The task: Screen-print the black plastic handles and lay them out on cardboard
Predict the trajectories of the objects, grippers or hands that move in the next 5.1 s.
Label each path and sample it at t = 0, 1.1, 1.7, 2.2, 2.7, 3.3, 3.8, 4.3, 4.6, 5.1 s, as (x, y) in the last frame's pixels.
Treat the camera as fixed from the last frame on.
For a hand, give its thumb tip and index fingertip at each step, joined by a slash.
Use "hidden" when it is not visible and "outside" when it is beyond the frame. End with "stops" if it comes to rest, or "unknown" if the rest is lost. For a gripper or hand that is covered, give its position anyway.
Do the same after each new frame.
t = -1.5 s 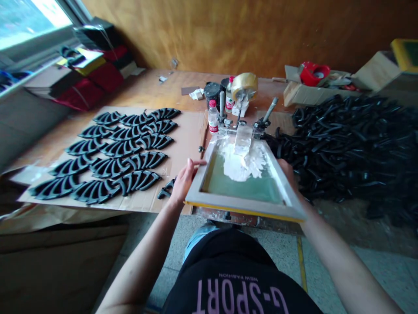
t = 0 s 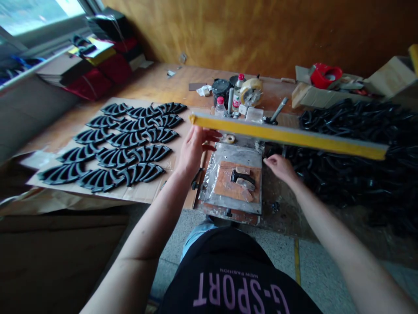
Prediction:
yellow-edged screen printing frame: (281, 137) (265, 129) stops
black plastic handle: (243, 177) (190, 172) (187, 170) (187, 170) (186, 165) stops
bunch of black plastic handles: hidden (171, 183) (172, 180) (173, 179) (180, 178) stops
left hand: (197, 120)/(213, 125) (169, 189)/(174, 199) (186, 185)/(179, 177) (175, 195)/(169, 182) (153, 204)/(141, 196) (144, 195)/(140, 190) (145, 192)/(147, 189) stops
right hand: (266, 159)/(268, 161) (185, 176)/(190, 177) (182, 180)/(183, 177) (173, 190)/(174, 184) (170, 192)/(174, 180) (169, 192)/(174, 181) (169, 191)/(174, 180) (169, 191)/(175, 181) (169, 191)/(175, 181) (172, 185)/(179, 176)

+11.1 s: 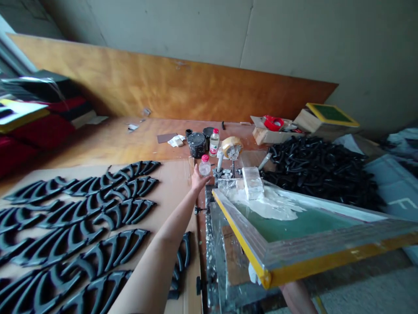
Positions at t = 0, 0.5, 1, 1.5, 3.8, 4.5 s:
clear bottle with red cap: (204, 169) (216, 192) (233, 227) (261, 284) (204, 174) (204, 174)
white wiping cloth: (255, 274) (264, 265) (273, 257) (284, 271) (253, 266) (255, 268)
right hand: (273, 260)/(270, 257) (281, 262)/(276, 257) (277, 252)/(267, 241) (288, 263)/(271, 257) (260, 262)/(256, 250) (256, 266)/(252, 256)

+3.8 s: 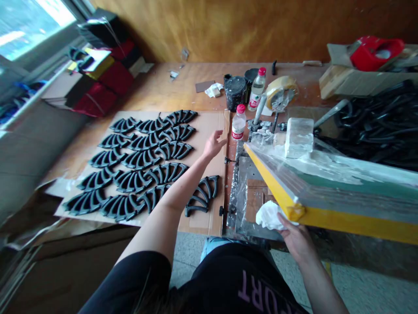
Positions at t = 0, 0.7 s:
left hand: (226, 140)/(223, 131) (202, 207)/(200, 207)

